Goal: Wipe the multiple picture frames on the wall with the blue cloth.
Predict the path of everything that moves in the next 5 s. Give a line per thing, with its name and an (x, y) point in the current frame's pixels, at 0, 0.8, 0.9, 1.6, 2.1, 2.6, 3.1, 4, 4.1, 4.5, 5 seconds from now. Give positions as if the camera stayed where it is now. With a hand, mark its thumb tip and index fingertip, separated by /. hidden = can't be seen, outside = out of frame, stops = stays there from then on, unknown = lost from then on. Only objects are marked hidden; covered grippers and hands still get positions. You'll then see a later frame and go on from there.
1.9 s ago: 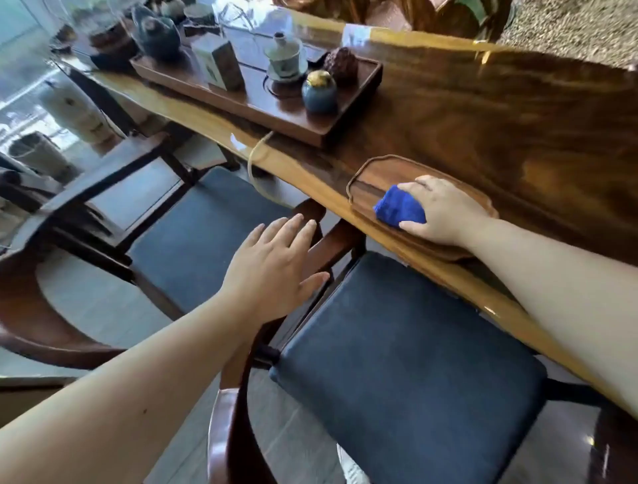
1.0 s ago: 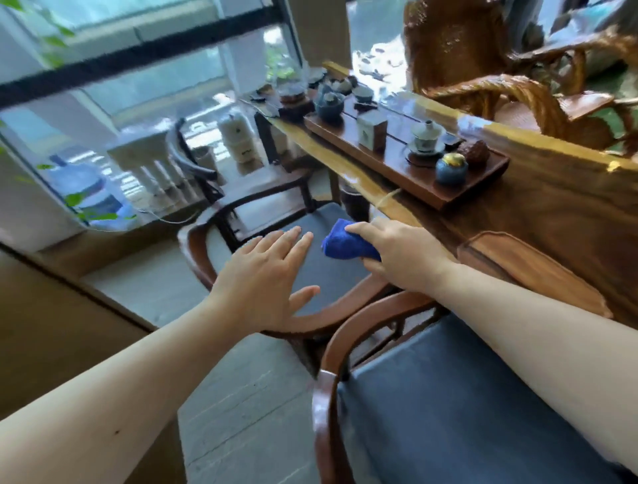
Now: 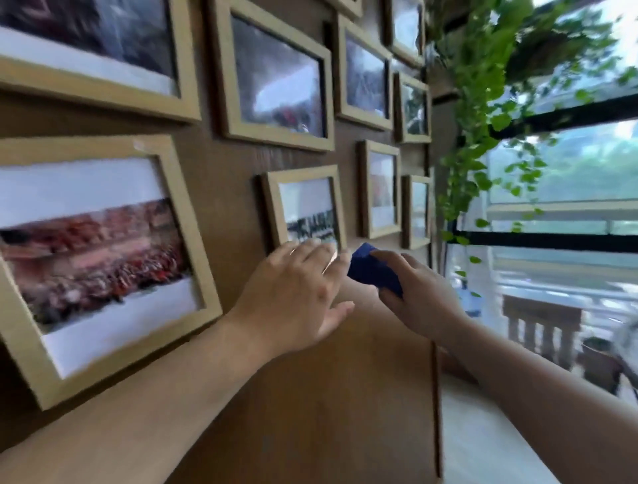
blue cloth: (372, 268) (296, 209) (296, 209) (316, 223) (326, 237) (343, 259) (337, 210) (246, 30) (251, 39) (308, 81) (311, 87)
left hand: (352, 305)/(339, 251) (289, 242)/(278, 171) (293, 242)/(277, 172) (297, 239)/(275, 169) (296, 239)/(275, 168) (293, 242)/(272, 173) (300, 233)/(279, 166) (253, 115)/(223, 31) (252, 114)/(222, 33) (255, 115)/(232, 27) (253, 115)/(230, 29)
right hand: (378, 289)/(372, 253) (295, 235)/(293, 197) (296, 238)/(292, 199) (325, 249)/(314, 216) (336, 256)/(320, 227) (352, 272)/(336, 248) (346, 233)/(332, 202) (255, 59)/(244, 5) (257, 69)/(246, 14) (313, 95)/(311, 56) (312, 105)/(308, 64)

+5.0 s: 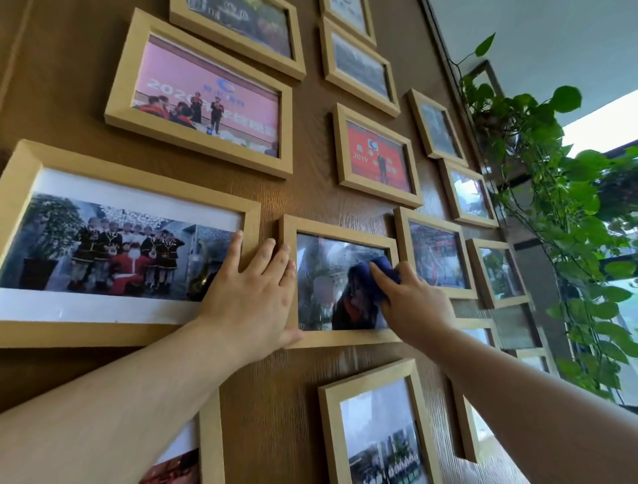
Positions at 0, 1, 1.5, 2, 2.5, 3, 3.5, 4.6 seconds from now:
blue cloth: (377, 278) (352, 300) (270, 227) (113, 202) (209, 240) (78, 265) (95, 284) outside
left hand: (311, 326)/(295, 248) (314, 325)/(296, 244) (175, 265)/(145, 159) (54, 340)/(8, 203) (61, 339)/(8, 204) (52, 338)/outside (50, 338)/outside outside/(2, 401)
right hand: (378, 296)/(372, 258) (359, 325)/(340, 289) (275, 255)/(263, 208) (137, 244)/(107, 182) (213, 264)/(206, 216) (76, 303)/(69, 255) (108, 318)/(74, 274) outside

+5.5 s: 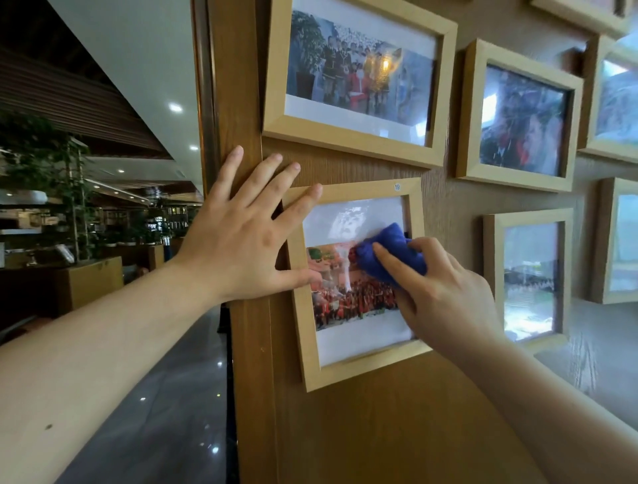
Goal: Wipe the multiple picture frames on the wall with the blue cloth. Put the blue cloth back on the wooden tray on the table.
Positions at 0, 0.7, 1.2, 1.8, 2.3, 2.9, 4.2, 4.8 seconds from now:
blue cloth: (390, 255) (359, 314) (416, 318) (529, 291) outside hidden hidden hidden
left hand: (322, 269)/(311, 184) (317, 254)/(311, 183) (320, 253)/(313, 182) (482, 314)/(474, 242) outside outside unknown
right hand: (397, 286)/(383, 247) (385, 342)/(344, 308) (451, 339)/(402, 316) (569, 317)/(520, 276) outside unknown

